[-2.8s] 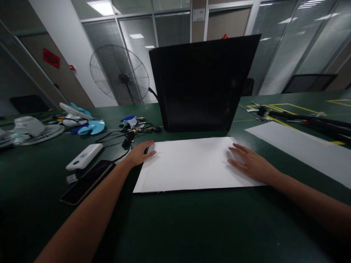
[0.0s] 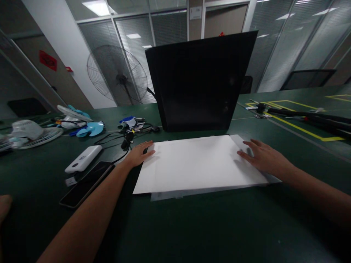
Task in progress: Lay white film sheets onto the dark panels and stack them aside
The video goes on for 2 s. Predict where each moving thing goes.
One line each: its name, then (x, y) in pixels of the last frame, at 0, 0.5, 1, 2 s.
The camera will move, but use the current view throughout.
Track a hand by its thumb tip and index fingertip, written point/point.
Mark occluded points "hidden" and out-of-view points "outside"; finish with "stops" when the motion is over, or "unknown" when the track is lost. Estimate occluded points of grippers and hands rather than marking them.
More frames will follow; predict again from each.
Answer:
translucent white film sheet: (205, 163) (195, 162) stops
left hand: (155, 152)/(154, 144) (154, 150)/(152, 141) (154, 149)/(152, 140) (149, 149)/(154, 143)
right hand: (239, 153)/(244, 144) (233, 158)/(230, 154) (231, 163)/(228, 155) (233, 194)/(223, 190)

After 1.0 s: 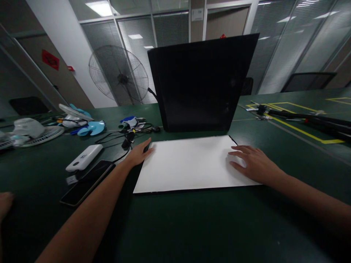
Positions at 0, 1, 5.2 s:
translucent white film sheet: (194, 162) (196, 161) (316, 149)
left hand: (154, 149)/(152, 140) (149, 149)/(154, 143) (184, 217)/(209, 191)
right hand: (231, 164)/(228, 155) (233, 194)/(223, 190) unknown

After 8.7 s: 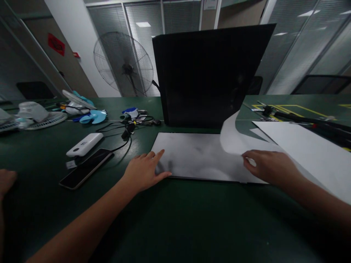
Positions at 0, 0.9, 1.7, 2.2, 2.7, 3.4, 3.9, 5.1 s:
translucent white film sheet: (263, 152) (204, 155) (203, 155) (203, 155) (203, 155) hidden hidden hidden
opaque white film sheet: (310, 150) (310, 150) (310, 150) (306, 144) (298, 144) (207, 155) (201, 155) (198, 153)
translucent white film sheet: hidden hidden hidden (315, 148) (315, 148) (315, 148) (315, 148) (295, 151)
left hand: (171, 173)/(164, 150) (165, 168)/(163, 155) (166, 168)/(162, 157) (172, 181)/(169, 156) (172, 180)/(169, 157) (173, 180)/(171, 157) (171, 177)/(166, 156) (169, 179)/(166, 152)
right hand: (245, 161)/(244, 158) (245, 154)/(251, 148) (246, 155)/(249, 150) (285, 150)/(296, 150) (285, 152)/(287, 157) (226, 183)/(219, 176) (247, 153)/(254, 152) (266, 151)/(272, 153)

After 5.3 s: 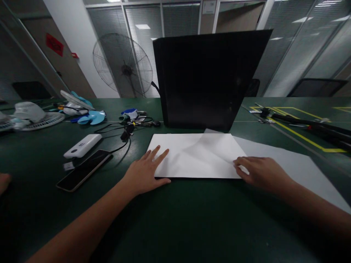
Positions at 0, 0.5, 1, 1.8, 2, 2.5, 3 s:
translucent white film sheet: (277, 154) (223, 160) (195, 153) stops
left hand: (169, 181)/(168, 151) (169, 179)/(177, 177) (144, 167)/(150, 168) (157, 179)/(162, 168) (157, 179)/(161, 168) (159, 181)/(162, 169) (161, 166)/(161, 155)

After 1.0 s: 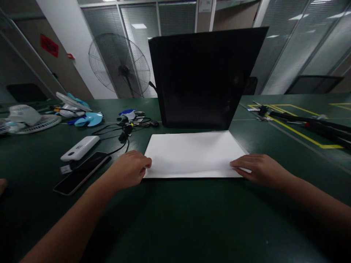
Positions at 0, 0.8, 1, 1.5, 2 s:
left hand: (142, 169)/(149, 169) (156, 181)/(160, 169) (156, 181)/(160, 169) (158, 183)/(160, 170) (159, 167)/(159, 156)
right hand: (239, 169)/(230, 167) (234, 181)/(223, 171) (232, 180)/(221, 167) (230, 181)/(218, 160) (238, 155)/(237, 145)

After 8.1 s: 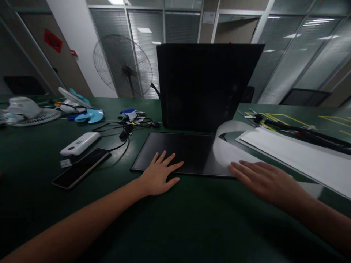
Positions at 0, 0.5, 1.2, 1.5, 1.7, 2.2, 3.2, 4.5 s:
translucent white film sheet: (255, 157) (186, 151) (191, 153) stops
left hand: (179, 179)/(183, 162) (180, 180)/(184, 170) (173, 172)/(169, 152) (163, 167)/(161, 150) (162, 163)/(160, 149) stops
right hand: (252, 181)/(230, 172) (209, 173)/(197, 169) (207, 174)/(200, 168) (208, 174)/(200, 168) (207, 178)/(197, 164) (206, 180)/(197, 163) stops

